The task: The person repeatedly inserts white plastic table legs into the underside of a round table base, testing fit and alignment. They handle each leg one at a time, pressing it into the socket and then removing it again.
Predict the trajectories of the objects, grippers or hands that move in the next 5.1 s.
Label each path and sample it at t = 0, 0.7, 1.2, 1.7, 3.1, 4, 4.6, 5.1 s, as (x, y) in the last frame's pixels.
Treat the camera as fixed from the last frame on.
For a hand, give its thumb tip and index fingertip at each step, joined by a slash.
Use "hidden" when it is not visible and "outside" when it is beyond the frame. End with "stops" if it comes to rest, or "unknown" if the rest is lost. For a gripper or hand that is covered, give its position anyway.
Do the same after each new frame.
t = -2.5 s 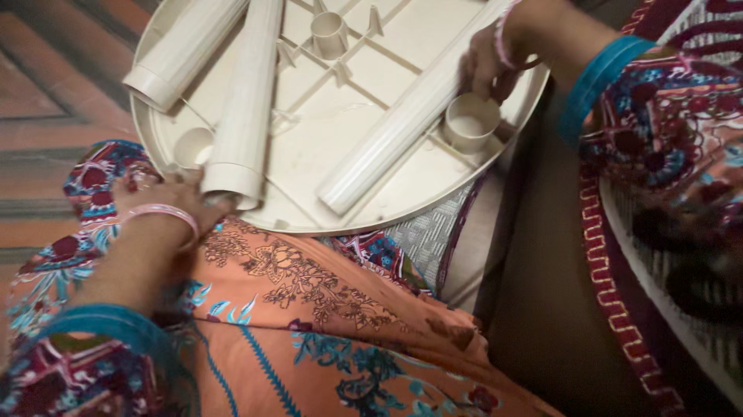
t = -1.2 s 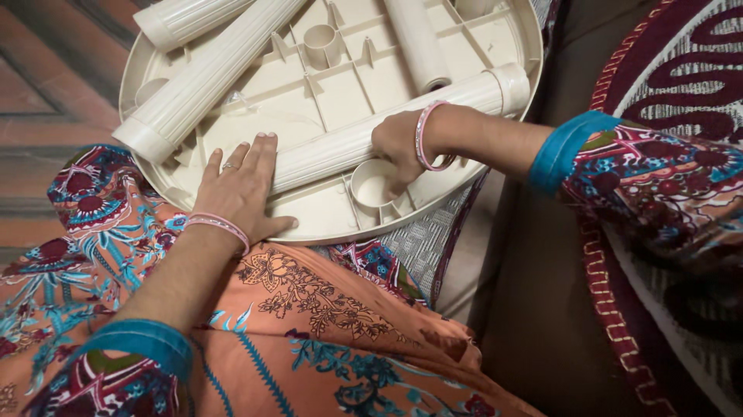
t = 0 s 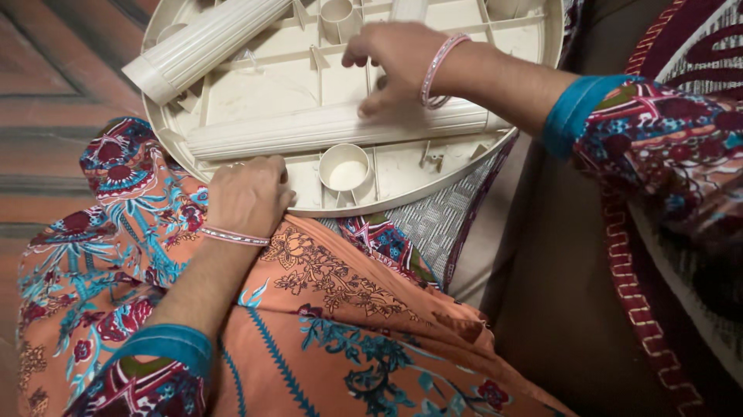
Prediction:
white ribbed plastic table leg: (342, 127) (293, 34) (347, 70) (359, 72) (336, 72) (323, 81) (281, 70) (315, 68)
left hand: (292, 192)/(277, 180) (281, 188)/(272, 179) (284, 187)/(274, 182) (296, 130)/(273, 121) (325, 171)/(266, 119) (338, 182)/(292, 165) (351, 184)/(321, 156) (354, 179)/(326, 151)
right hand: (365, 117)/(350, 67) (370, 88)/(356, 41) outside outside/(382, 4) outside (317, 66)/(318, 44) (297, 126)/(292, 34) (311, 119)/(327, 26)

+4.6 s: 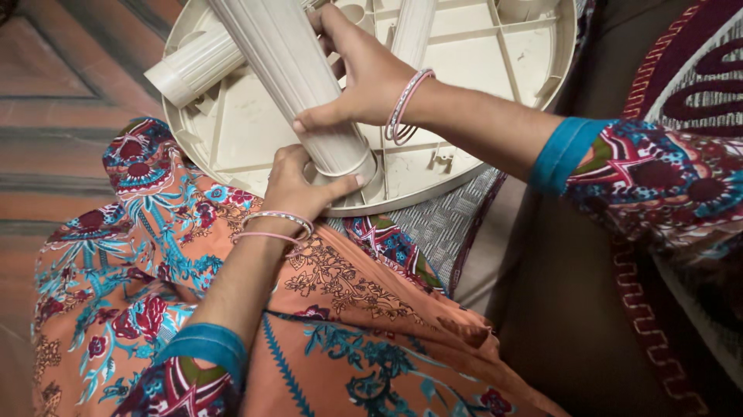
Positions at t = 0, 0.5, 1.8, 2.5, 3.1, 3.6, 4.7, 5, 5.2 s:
white ribbed plastic table leg: (290, 70) (324, 68) (351, 67) (272, 55) (363, 69) (302, 78) (310, 73) (314, 77) (314, 68)
left hand: (358, 184)/(328, 155) (361, 179)/(334, 151) (364, 179)/(321, 136) (362, 187)/(319, 153) (358, 197)/(315, 149) (365, 198)/(314, 144) (357, 186)/(323, 163) stops
right hand: (305, 126)/(302, 33) (319, 119)/(337, 25) (347, 142)/(346, 105) (341, 180)/(329, 124) (357, 111)/(374, 59) (354, 174)/(336, 128) (356, 179)/(335, 135) stops

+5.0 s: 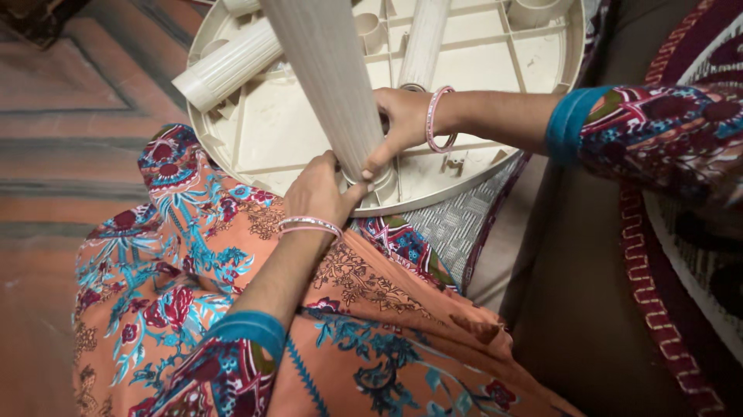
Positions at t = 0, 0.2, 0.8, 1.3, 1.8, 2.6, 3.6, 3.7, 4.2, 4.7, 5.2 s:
round white plastic table base: (381, 79) (383, 73) (384, 77) (384, 77) (387, 72) (392, 80) (388, 64) (385, 70) (387, 70) (394, 73) (398, 79)
white ribbed plastic table leg: (332, 79) (333, 70) (334, 77) (334, 80) (327, 69) (340, 77) (180, 47) (157, 52) (146, 46) (172, 48) (173, 52)
white ribbed plastic table leg: (426, 37) (426, 37) (426, 37) (426, 37) (426, 37) (441, 44) (464, 30) (460, 36) (460, 57) (471, 77) (458, 91)
white ribbed plastic table leg: (239, 56) (239, 56) (239, 56) (239, 56) (239, 56) (262, 45) outside outside outside outside outside
white ribbed plastic table leg: (241, 5) (241, 5) (241, 5) (241, 5) (241, 5) hidden outside outside outside outside outside
left hand: (369, 187)/(343, 163) (367, 184)/(340, 164) (370, 187)/(339, 163) (363, 178)/(330, 155) (401, 218)/(388, 198) (398, 206)/(408, 194) (283, 195)/(286, 198) (266, 193)/(273, 194) (292, 193)/(286, 189) (394, 209)/(388, 204) (411, 218)/(412, 219)
right hand: (371, 174)/(349, 136) (372, 174)/(352, 136) (375, 174)/(350, 141) (397, 153)/(365, 122) (487, 78)/(489, 48) unknown

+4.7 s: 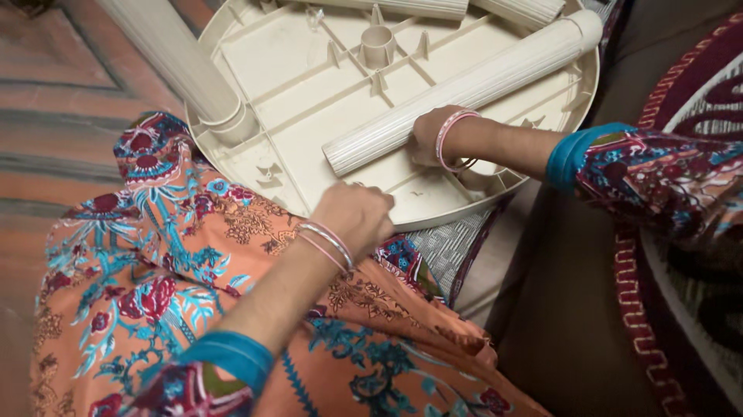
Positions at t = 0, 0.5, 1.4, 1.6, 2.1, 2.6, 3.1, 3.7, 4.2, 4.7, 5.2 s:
white ribbed plastic table leg: (168, 52) (174, 57) (155, 32) (165, 16) (190, 28) (212, 28) stops
white ribbed plastic table leg: (464, 90) (453, 103) (452, 86) (429, 99) (408, 121) (404, 120) (363, 94) (357, 85) (363, 78) (336, 78) (327, 93)
white ribbed plastic table leg: (389, 3) (388, 0) outside outside (432, 17) (453, 31) stops
white ribbed plastic table leg: (520, 8) (521, 7) (522, 4) (519, 5) (512, 38) (527, 51) stops
left hand: (386, 217)/(381, 212) (403, 226)/(404, 227) (357, 223)/(362, 220) (298, 208)/(298, 212) (271, 207)/(278, 202) (271, 205)/(281, 186) (293, 203)/(286, 182) (371, 172)/(363, 167) (356, 171)/(342, 166) (301, 181)/(251, 125) (327, 194)/(276, 162)
right hand: (411, 152)/(432, 146) (454, 128)/(460, 127) (505, 123)/(499, 111) (472, 148)/(471, 140) (443, 168)/(440, 163) (453, 147)/(452, 104) (433, 129)/(425, 90) (334, 44)/(324, 56) (349, 44)/(343, 59) (348, 52)/(340, 56) (333, 99)/(333, 60)

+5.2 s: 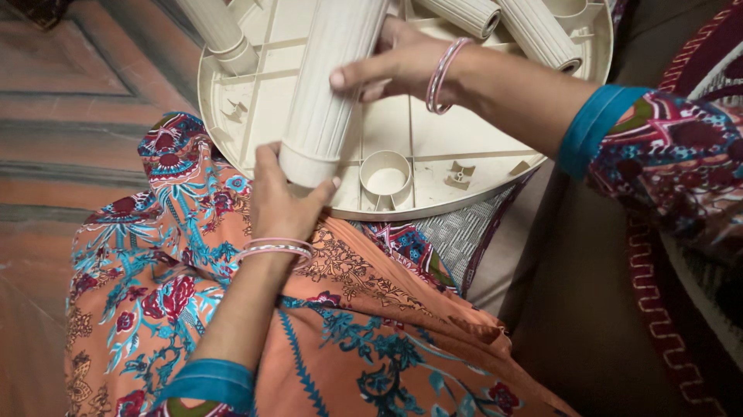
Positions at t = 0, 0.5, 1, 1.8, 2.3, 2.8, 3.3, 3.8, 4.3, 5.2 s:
white ribbed plastic table leg: (333, 75) (352, 68) (350, 64) (355, 65) (359, 71) (360, 64) (364, 59) (359, 59) (352, 60) (353, 67)
left hand: (336, 182)/(284, 149) (362, 196)/(328, 168) (385, 200)/(355, 154) (395, 193)/(363, 150) (396, 193)/(360, 153) (386, 195)/(361, 158) (385, 202)/(361, 161) (390, 198)/(359, 146) (384, 189)/(356, 160) (383, 193)/(358, 154)
right hand: (340, 82)/(340, 41) (347, 143)/(333, 119) (366, 167)/(349, 114) (380, 157)/(360, 115) (386, 158)/(362, 109) (388, 180)/(377, 125) (392, 182)/(380, 126) (390, 179)/(372, 129) (392, 184)/(374, 129) (393, 184)/(370, 135)

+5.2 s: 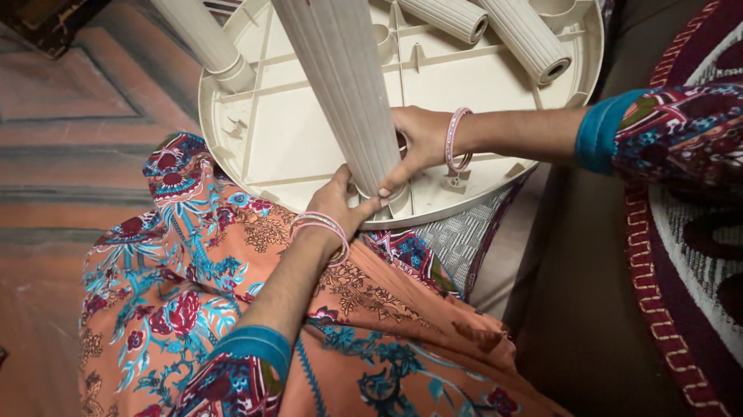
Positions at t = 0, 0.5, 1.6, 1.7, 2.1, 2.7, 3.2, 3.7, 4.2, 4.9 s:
white ribbed plastic table leg: (201, 35) (201, 35) (201, 35) (201, 35) (201, 35) (201, 35) (201, 35) (201, 35) (216, 19) outside
white ribbed plastic table leg: (342, 87) (336, 84) (343, 80) (347, 89) (347, 89) (347, 89) (347, 89) (344, 89) (265, 80) (165, 73)
white ribbed plastic table leg: (443, 13) (443, 13) (443, 13) (443, 13) (443, 13) (443, 13) (443, 13) (457, 22) (445, 18) (427, 16)
white ribbed plastic table leg: (524, 34) (524, 34) (524, 34) (524, 34) (524, 34) (524, 34) (524, 34) (540, 29) (505, 17) (485, 33)
left hand: (381, 204)/(355, 166) (379, 204)/(354, 166) (384, 205)/(354, 166) (383, 208)/(351, 169) (383, 226)/(365, 210) (380, 222)/(382, 225) (385, 225)/(390, 220) (385, 223)/(388, 222) (338, 214)/(341, 215) (273, 200)/(268, 208)
right hand: (389, 195)/(365, 148) (389, 196)/(366, 146) (402, 192)/(368, 153) (413, 184)/(372, 147) (454, 120)/(437, 75) (479, 92)/(490, 48) (477, 83)/(490, 47) (486, 80)/(493, 46) (488, 80)/(487, 68) (470, 100)/(480, 95)

